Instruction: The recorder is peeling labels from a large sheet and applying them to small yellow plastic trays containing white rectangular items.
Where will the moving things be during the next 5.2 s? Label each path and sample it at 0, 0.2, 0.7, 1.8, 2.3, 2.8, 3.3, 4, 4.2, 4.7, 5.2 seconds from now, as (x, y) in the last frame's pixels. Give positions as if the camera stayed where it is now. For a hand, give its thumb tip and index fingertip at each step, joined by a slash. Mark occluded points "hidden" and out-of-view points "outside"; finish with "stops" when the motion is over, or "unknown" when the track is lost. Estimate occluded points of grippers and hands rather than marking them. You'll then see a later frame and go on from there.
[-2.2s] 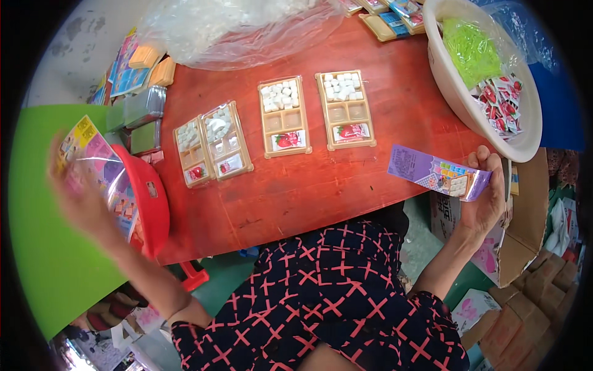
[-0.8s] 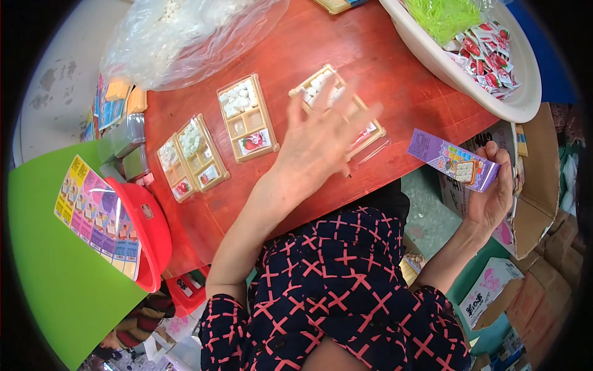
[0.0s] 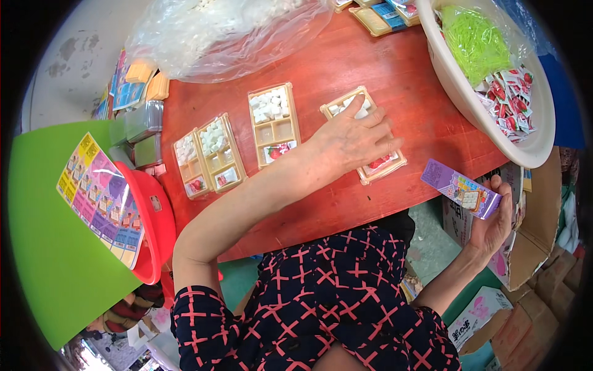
yellow plastic tray of white pieces: (363, 135) (358, 134) (387, 161) (389, 162) (389, 162) (386, 162) (394, 200) (411, 199) (405, 188) (343, 236) (343, 255)
purple label strip: (461, 189) (462, 188) (461, 207) (402, 182) (399, 169) (393, 167) (395, 211) (409, 216) (401, 205) (380, 230) (353, 239)
left hand: (363, 144)/(397, 136) (354, 149)/(390, 133) (382, 202)/(419, 170) (376, 191)/(361, 163) (373, 177)/(356, 154) (368, 175)/(351, 147) (367, 207)/(360, 174) (377, 204)/(362, 180) (379, 212)/(372, 195) (339, 224)/(342, 215) (339, 230)/(343, 217)
right hand: (508, 195)/(501, 194) (509, 194)/(501, 194) (523, 212)/(512, 213) (427, 170)/(442, 161) (416, 153)/(437, 151) (407, 151)/(429, 151) (412, 202)/(425, 216) (426, 206)/(446, 227) (417, 201)/(439, 226) (396, 233)/(403, 227) (352, 233)/(344, 227)

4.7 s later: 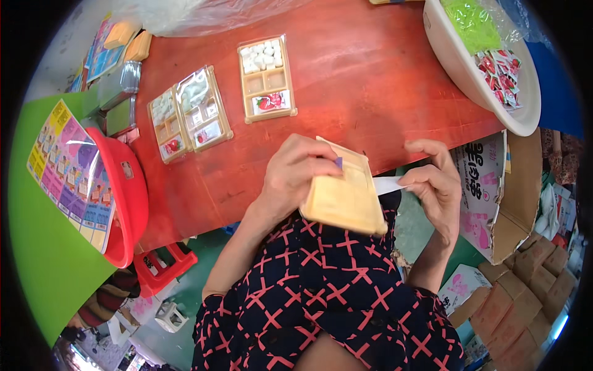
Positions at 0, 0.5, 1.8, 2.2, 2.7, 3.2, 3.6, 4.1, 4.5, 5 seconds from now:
yellow plastic tray of white pieces: (344, 188) (348, 206) hidden hidden hidden hidden hidden hidden hidden hidden
purple label strip: (380, 185) (354, 192) hidden hidden hidden hidden hidden hidden hidden hidden
pink label strip: hidden hidden (61, 189) (72, 157) (70, 188) (86, 165) (63, 192) (63, 201) stops
pink label strip: hidden hidden (53, 182) (61, 148) (61, 174) (78, 145) (70, 162) (58, 189) (53, 183) (49, 177)
large sheet of colorful labels: (73, 174) (73, 174) (73, 174) (84, 161) (79, 169) (103, 162) (82, 192) (82, 201) stops
left hand: (334, 179)/(340, 168) (335, 185)/(343, 167) (86, 187)/(71, 187) (62, 175)/(55, 181) (81, 194)/(63, 192) (78, 181)/(69, 176) (59, 203)/(49, 201) (55, 207)/(55, 203) (50, 206)/(56, 196) (51, 201)/(55, 191)
right hand: (396, 188)/(404, 181) (352, 186)/(346, 176) (378, 17)/(379, 7) (226, 11)/(222, 3) (65, 159)/(60, 162) (106, 136)/(85, 144) (57, 187)/(39, 192) (48, 187)/(43, 199) (56, 187)/(47, 206) (54, 185)/(46, 200)

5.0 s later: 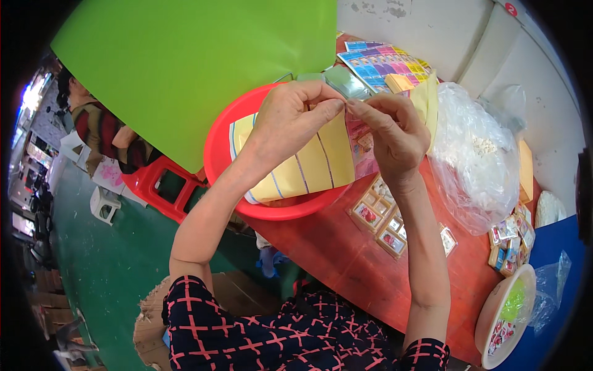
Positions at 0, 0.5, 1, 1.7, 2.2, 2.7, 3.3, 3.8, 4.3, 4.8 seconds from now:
yellow plastic tray of white pieces: (446, 242) (446, 242) (446, 242) (440, 265) (431, 305) (428, 303) (428, 303) (428, 303) (426, 302) (412, 316)
pink label strip: (361, 144) (400, 127) (466, 309) (439, 351) (433, 356) (438, 331) (422, 328) (425, 309) (423, 307) (408, 323)
pink label strip: (338, 82) (321, 61) (289, 71) (378, 132) (378, 132) hidden hidden hidden hidden hidden
large sheet of colorful labels: (326, 148) (303, 89) (262, 94) (366, 203) stops
left hand: (337, 103)/(338, 104) (267, 78)/(263, 73) (229, 73)/(221, 65) (430, 250)/(442, 229) (426, 295)/(441, 274) (429, 288)/(446, 267) (413, 323)/(422, 302) (416, 297)/(420, 278) (412, 297)/(417, 275) (397, 312)/(405, 291)
right hand: (361, 114)/(354, 105) (443, 146)/(452, 137) (502, 326)/(501, 318) (475, 359)/(470, 359) (469, 360)/(465, 360) (471, 347)/(466, 346) (445, 342)/(444, 341) (437, 314)/(442, 322) (434, 311)/(441, 318) (415, 325)/(426, 334)

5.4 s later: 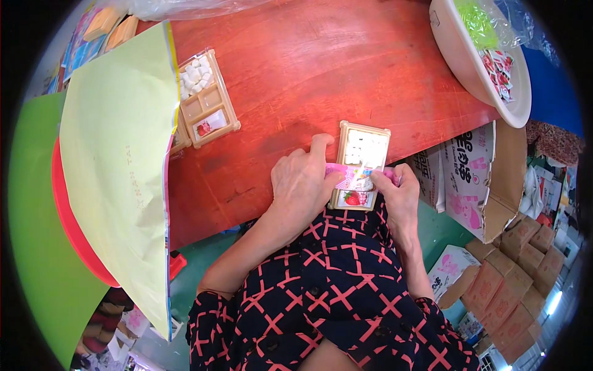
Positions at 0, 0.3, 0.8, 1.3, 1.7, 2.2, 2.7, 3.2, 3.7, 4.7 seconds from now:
yellow plastic tray of white pieces: (359, 166) (375, 158) (382, 138) (352, 197) (367, 197) (344, 155) outside hidden hidden hidden
pink label strip: (358, 177) (370, 174) (374, 158) (382, 175) (358, 176) (342, 164) hidden hidden hidden hidden
pink label strip: hidden hidden hidden hidden hidden hidden hidden (74, 131) (60, 139) (67, 145)
large sheet of colorful labels: (122, 167) (122, 167) (122, 167) (122, 167) (122, 167) (122, 167) (122, 167) (64, 192) (66, 183) (80, 195)
left hand: (337, 175)/(326, 140) (341, 164)/(317, 125) (348, 160)/(346, 144) (335, 186)/(346, 178) (344, 176)/(351, 149) (331, 162)/(317, 127) (278, 181)/(250, 148) (82, 258)/(63, 276) (38, 185)/(39, 185) (38, 148)/(45, 132)
right hand: (373, 174)/(391, 181) (388, 170)/(414, 180) (383, 153)/(414, 162) (390, 174)/(393, 168) (357, 178)/(360, 164) (344, 185)/(341, 150) unknown

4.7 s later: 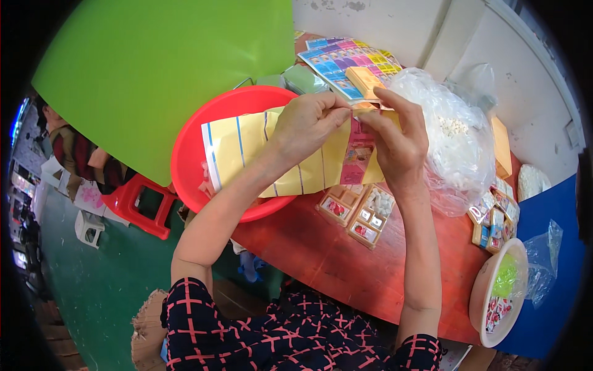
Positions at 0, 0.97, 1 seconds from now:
pink label strip: (358, 151) (465, 253) (465, 257)
large sheet of colorful labels: (301, 158) (229, 101) (229, 100)
left hand: (347, 113)/(348, 111) (234, 106)/(236, 100) (232, 106)/(235, 100)
right hand: (369, 128)/(364, 114) (489, 275)/(486, 260) (489, 277)/(486, 262)

